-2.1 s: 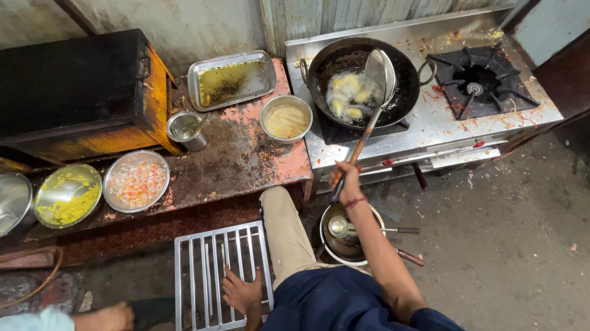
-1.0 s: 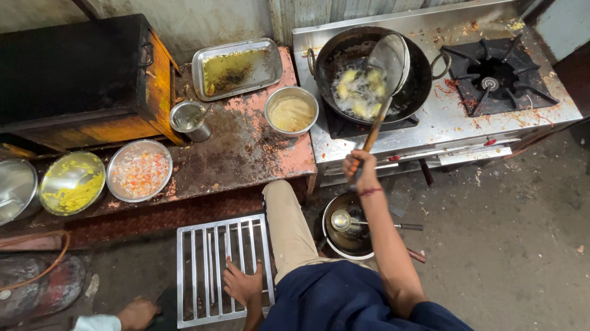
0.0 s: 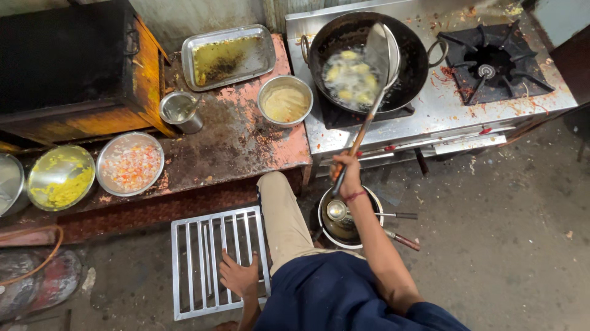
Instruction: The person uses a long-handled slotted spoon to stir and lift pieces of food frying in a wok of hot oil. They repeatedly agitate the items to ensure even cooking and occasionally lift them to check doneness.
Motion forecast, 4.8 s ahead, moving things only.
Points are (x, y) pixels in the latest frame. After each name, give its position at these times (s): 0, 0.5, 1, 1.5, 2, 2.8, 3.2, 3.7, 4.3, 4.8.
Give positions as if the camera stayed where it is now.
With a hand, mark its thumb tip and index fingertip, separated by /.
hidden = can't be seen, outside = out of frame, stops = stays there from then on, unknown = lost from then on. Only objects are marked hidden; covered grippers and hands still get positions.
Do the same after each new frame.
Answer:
long-handled mesh skimmer spoon: (375, 107) (394, 114) (389, 109) (391, 115) (386, 114) (384, 115) (380, 107) (383, 103) (385, 116) (381, 112)
right hand: (337, 157)/(344, 157) (346, 164)/(355, 164) (359, 161)/(362, 160) (350, 164)/(358, 164) (349, 166)/(354, 164) (346, 169)/(353, 167) (346, 153)/(354, 155) (344, 145)/(352, 149) (342, 161)/(346, 170) (345, 166)/(352, 170)

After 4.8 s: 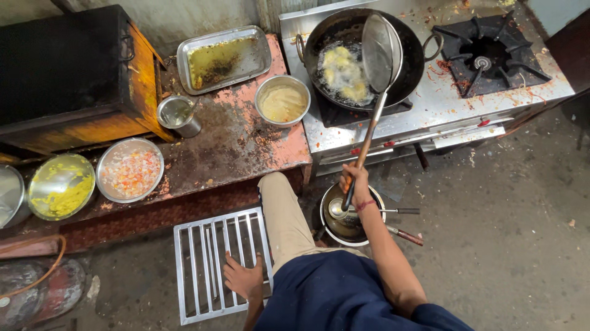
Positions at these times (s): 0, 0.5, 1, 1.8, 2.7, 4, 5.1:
long-handled mesh skimmer spoon: (378, 109) (375, 109) (375, 109) (379, 104) (379, 101) (362, 114) (362, 112)
left hand: (258, 254)/(226, 252) (260, 255)/(227, 253) (260, 254)/(227, 253) (259, 256)/(227, 254) (258, 255)/(224, 253) (248, 254)/(212, 253) (251, 257)/(219, 258)
right hand: (345, 163)/(352, 167) (349, 156)/(352, 164) (345, 154)/(349, 165) (347, 143)/(348, 153) (345, 150)/(349, 160) (341, 153)/(338, 162) (348, 151)/(347, 154)

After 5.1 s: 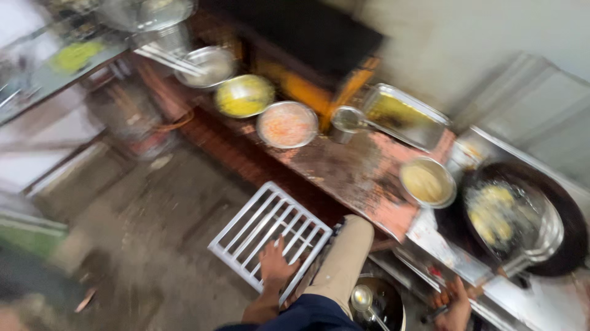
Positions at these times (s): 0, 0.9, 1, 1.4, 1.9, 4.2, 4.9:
long-handled mesh skimmer spoon: (512, 267) (530, 263) (534, 270) (523, 262) (528, 268) (498, 263) (554, 300)
batch of yellow battered fritters: (492, 213) (492, 213) (492, 213) (492, 213) (492, 213) (573, 267) (566, 234)
left hand: (299, 263)/(280, 237) (309, 255)/(291, 227) (309, 256)/(291, 228) (309, 257)/(292, 229) (309, 258)/(292, 228) (358, 272)/(348, 236) (305, 259)/(289, 230)
right hand: (464, 280)/(459, 280) (478, 285)/(466, 290) (482, 296)/(468, 299) (479, 291)/(467, 295) (481, 296)/(467, 299) (435, 293)/(435, 295) (477, 296)/(476, 308)

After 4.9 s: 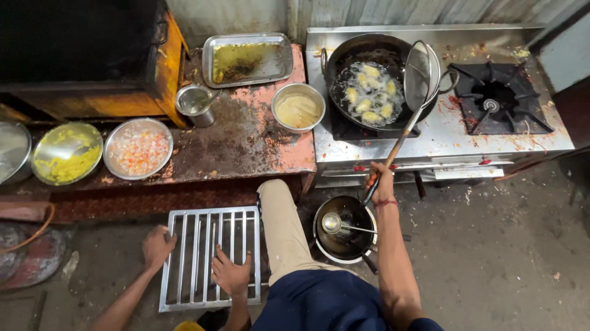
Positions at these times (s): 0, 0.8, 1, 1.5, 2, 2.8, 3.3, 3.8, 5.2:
long-handled mesh skimmer spoon: (410, 123) (390, 105) (393, 107) (393, 112) (390, 111) (395, 114) (387, 106) (388, 101) (390, 114)
batch of yellow battered fritters: (370, 94) (370, 94) (370, 94) (370, 94) (370, 94) (370, 94) (370, 94) (364, 78) (359, 81)
left hand: (249, 252)/(215, 245) (246, 254)/(212, 248) (236, 248)/(210, 245) (273, 185)/(264, 158) (262, 204)/(240, 189) (243, 256)/(221, 238) (247, 260)/(225, 240) (246, 264)/(222, 242) (243, 265)/(221, 241)
right hand: (373, 162)/(378, 171) (359, 145)/(360, 158) (360, 143)/(359, 156) (366, 143)/(355, 143) (367, 144)/(366, 150) (350, 154)/(358, 155) (348, 151)/(353, 153) (357, 137)/(362, 138) (356, 158)/(362, 160)

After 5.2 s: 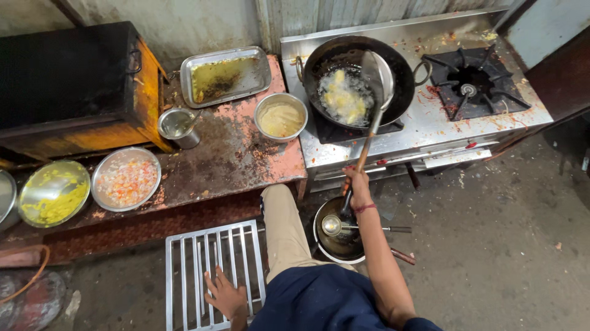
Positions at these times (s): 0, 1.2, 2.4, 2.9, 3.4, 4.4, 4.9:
long-handled mesh skimmer spoon: (375, 124) (375, 122) (370, 122) (376, 118) (366, 110) (377, 115) (369, 107)
batch of yellow battered fritters: (344, 97) (344, 97) (344, 97) (344, 97) (332, 88) (349, 96) (342, 89)
right hand: (346, 169)/(351, 171) (349, 164)/(353, 168) (348, 165)/(353, 170) (347, 153)/(349, 163) (377, 137)/(365, 147) (348, 148)/(346, 157) (364, 141)/(356, 150)

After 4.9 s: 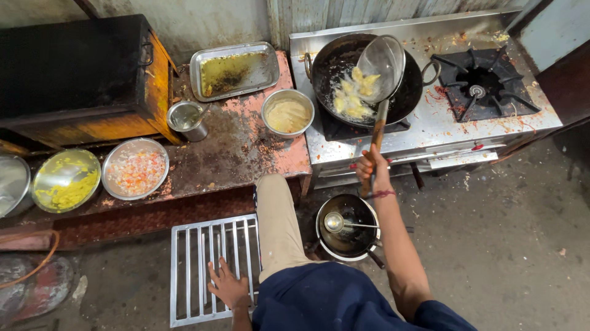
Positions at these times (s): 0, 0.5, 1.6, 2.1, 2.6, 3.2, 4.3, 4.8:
long-handled mesh skimmer spoon: (382, 113) (385, 120) hidden hidden (332, 114) (350, 114) (375, 139) (368, 136)
batch of yellow battered fritters: (355, 94) (354, 101) (354, 101) (354, 101) (354, 101) (320, 93) (334, 109) (334, 109)
left hand: (242, 275)/(219, 256) (240, 278)/(219, 255) (209, 302)/(186, 297) (214, 289)/(191, 281) (231, 306)/(205, 303) (238, 294)/(215, 286) (226, 297)/(206, 284) (226, 296)/(206, 283)
right hand: (374, 146)/(365, 155) (355, 154)/(356, 163) (322, 176)/(318, 191) (323, 184)/(321, 197) (324, 157)/(320, 166) (339, 157)/(335, 163) (347, 175)/(349, 185) (353, 180)/(355, 188)

